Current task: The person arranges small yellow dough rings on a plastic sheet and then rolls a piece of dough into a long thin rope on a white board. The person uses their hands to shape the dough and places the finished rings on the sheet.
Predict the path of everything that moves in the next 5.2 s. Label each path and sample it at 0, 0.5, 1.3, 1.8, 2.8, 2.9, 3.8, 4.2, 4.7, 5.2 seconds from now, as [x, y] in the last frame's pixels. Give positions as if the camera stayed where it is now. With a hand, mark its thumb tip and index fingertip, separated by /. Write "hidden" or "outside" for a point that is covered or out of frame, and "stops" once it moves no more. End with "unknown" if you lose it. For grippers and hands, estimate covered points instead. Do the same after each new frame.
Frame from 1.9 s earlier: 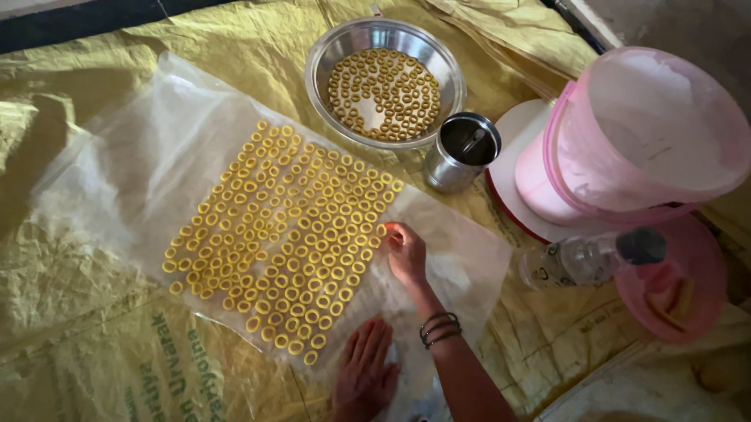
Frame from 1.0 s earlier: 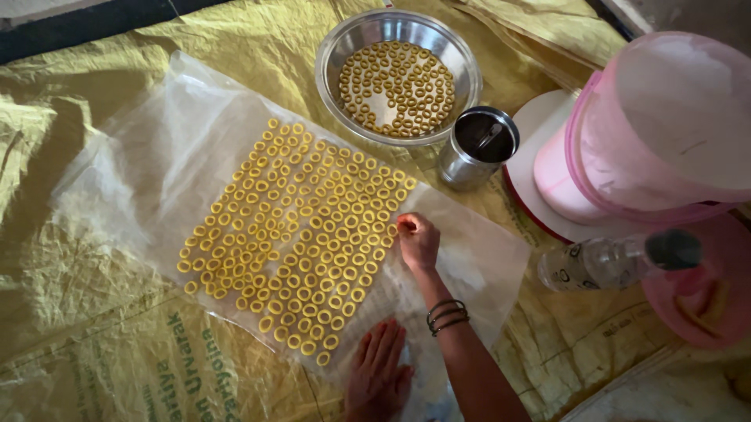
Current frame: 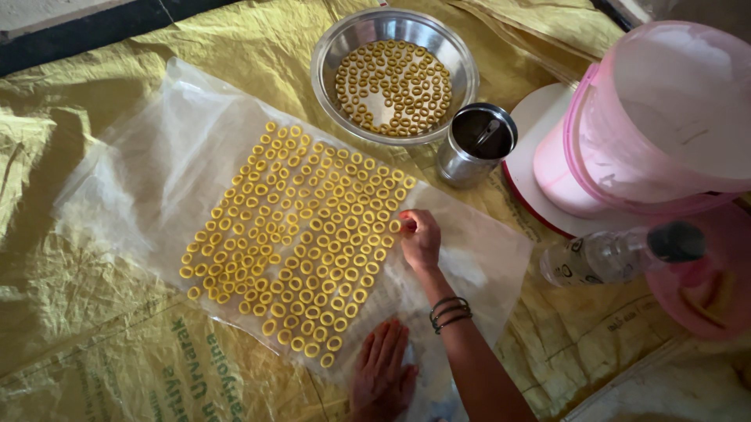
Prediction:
small yellow dough ring: hidden hidden hidden hidden outside outside [523, 323] [400, 227] [396, 221] hidden
left hand: [415, 369]/[403, 328] [413, 367]/[402, 328] [412, 368]/[401, 328] [411, 368]/[400, 328] [373, 336]/[371, 315] [374, 335]/[371, 313] [400, 360]/[389, 323] [409, 370]/[401, 330] [409, 376]/[398, 333] [403, 367]/[392, 329]
right hand: [401, 219]/[397, 204] [393, 215]/[395, 203] [396, 213]/[395, 203] [402, 216]/[405, 203] outside outside [534, 317]/[531, 309] [399, 216]/[401, 212] [394, 209]/[393, 202] [446, 237]/[450, 229]

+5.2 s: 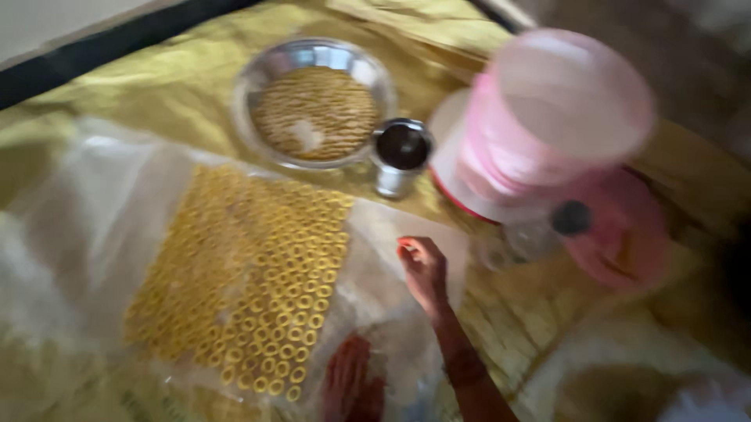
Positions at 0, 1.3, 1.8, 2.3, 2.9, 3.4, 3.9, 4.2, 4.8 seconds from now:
small yellow dough ring: hidden [626, 416] [399, 276] [351, 226] [351, 220] stops
small yellow dough ring: hidden outside outside outside outside outside outside outside [425, 297]
left hand: [382, 379]/[364, 343] [346, 363]/[340, 351] [378, 379]/[364, 348] [385, 387]/[368, 348] [384, 385]/[366, 348] [356, 370]/[343, 344] [346, 349]/[335, 325] [345, 357]/[334, 330] [375, 386]/[356, 351]
right hand: [398, 244]/[400, 235] [631, 421]/[639, 420] [398, 269]/[398, 264] [350, 217]/[351, 213] [362, 223]/[361, 214] [560, 331]/[564, 327] outside outside [430, 291]/[431, 285]

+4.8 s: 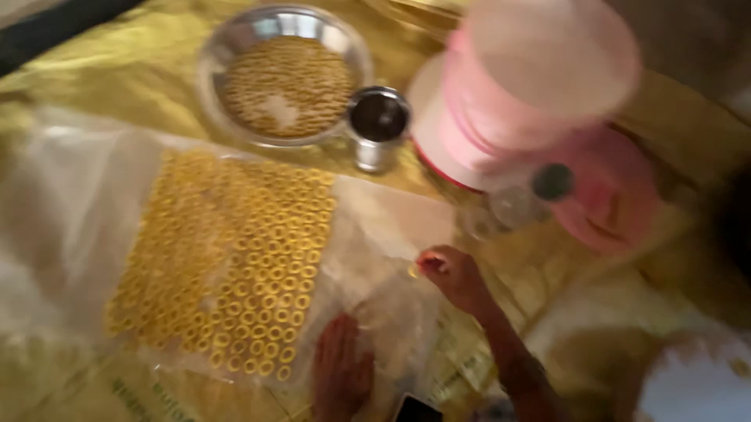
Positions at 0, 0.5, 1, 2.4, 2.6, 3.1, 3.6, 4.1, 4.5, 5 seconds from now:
small yellow dough ring: [414, 271] [341, 186] [342, 187] hidden hidden hidden hidden hidden hidden hidden
small yellow dough ring: hidden hidden hidden [695, 360] [699, 369] [462, 285] [357, 193] [345, 183] [346, 184] hidden
right hand: [421, 264]/[422, 258] [339, 184]/[338, 181] [345, 188]/[342, 183] [686, 358]/[697, 348] [686, 362]/[700, 363] [464, 285]/[460, 276] [353, 188]/[355, 181] [343, 175]/[344, 172] [343, 178]/[346, 175] [381, 227]/[383, 225]

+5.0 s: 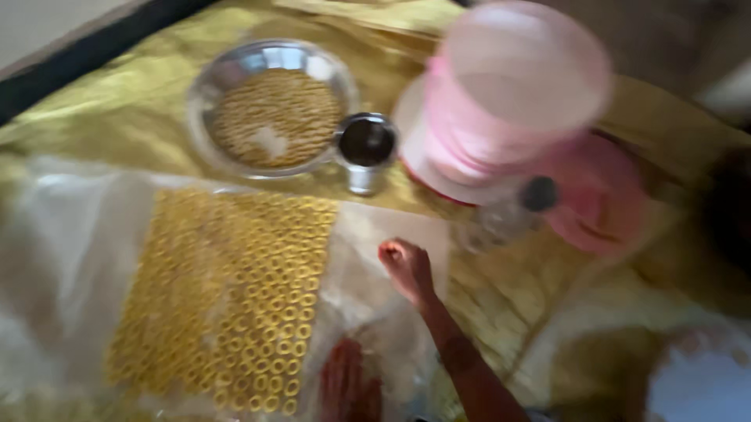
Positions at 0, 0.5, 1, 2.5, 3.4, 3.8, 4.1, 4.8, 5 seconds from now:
small yellow dough ring: [698, 348] [698, 348] [707, 349] [350, 212] [346, 212] stops
small yellow dough ring: hidden [737, 366] [737, 366] [737, 366] [737, 366] [714, 363] [706, 354] [358, 243] [341, 229]
left hand: [377, 378]/[355, 347] [343, 360]/[324, 330] [346, 358]/[328, 327] [388, 383]/[365, 350] [349, 362]/[334, 340] [342, 345]/[327, 322] [347, 356]/[332, 330] [382, 375]/[359, 341] [385, 377]/[363, 344]
right hand: [378, 246]/[380, 244] [701, 353]/[710, 352] [696, 336]/[702, 332] [353, 198]/[353, 192] [681, 347]/[688, 338] [719, 355]/[726, 353] [701, 346]/[708, 347] [356, 230]/[358, 226] [342, 214]/[345, 212]

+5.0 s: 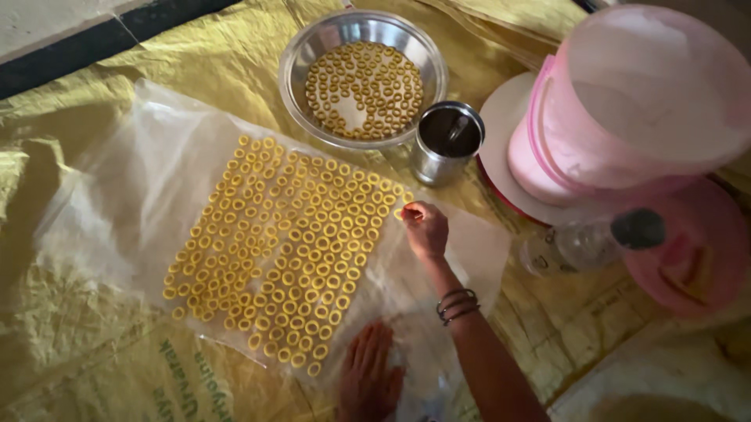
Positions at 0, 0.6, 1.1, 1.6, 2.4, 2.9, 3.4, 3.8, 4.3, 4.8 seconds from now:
small yellow dough ring: hidden hidden hidden hidden hidden hidden hidden [359, 136] [397, 217] [433, 292]
left hand: [400, 369]/[387, 331] [401, 370]/[387, 331] [395, 352]/[381, 315] [385, 328]/[373, 292] [346, 133]/[344, 117] [364, 144]/[340, 119] [348, 140]/[348, 129] [352, 128]/[354, 123] [400, 306]/[404, 282] [451, 354]/[450, 339]
right hand: [398, 200]/[401, 198] [407, 209]/[409, 203] [422, 307]/[427, 316] [444, 341]/[448, 327] [392, 340]/[405, 296] [394, 334]/[409, 303] [396, 326]/[410, 302] [398, 309]/[412, 292] [401, 295]/[408, 269] [458, 341]/[442, 338]

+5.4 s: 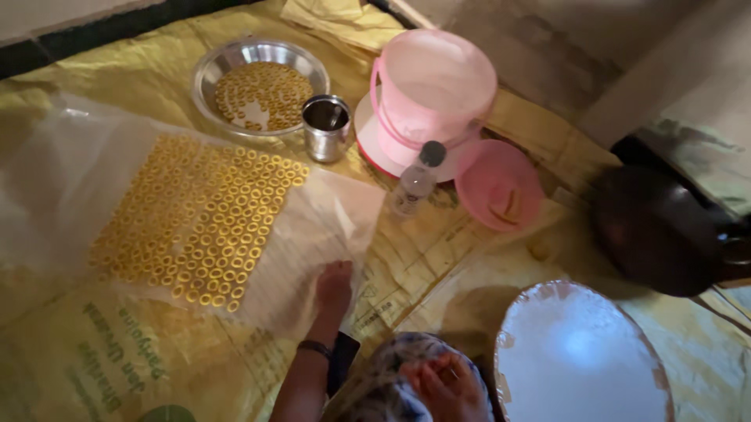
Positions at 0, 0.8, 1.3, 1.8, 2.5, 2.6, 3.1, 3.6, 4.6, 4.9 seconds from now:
small yellow dough ring: hidden hidden [468, 311] [483, 336] [509, 379] stops
short stick of yellow dough: [503, 218] [503, 218] [503, 218] [503, 218] [503, 218] [503, 218] [494, 224] [518, 255] [574, 376] hidden
left hand: [346, 272]/[349, 261] [355, 270]/[350, 269] [450, 288]/[442, 275] [458, 332]/[462, 321] [456, 225]/[462, 203] [456, 223]/[463, 200] [447, 210]/[448, 209] [465, 240]/[463, 240] [529, 371]/[529, 327] [556, 331]/[546, 287]
right hand: [427, 371]/[434, 363] outside [602, 382]/[609, 375] [582, 384]/[585, 377] [586, 411]/[592, 407] [582, 419]/[586, 415] [572, 421]/[574, 414] [581, 407]/[587, 401] [565, 387]/[582, 383] [560, 392]/[580, 390]

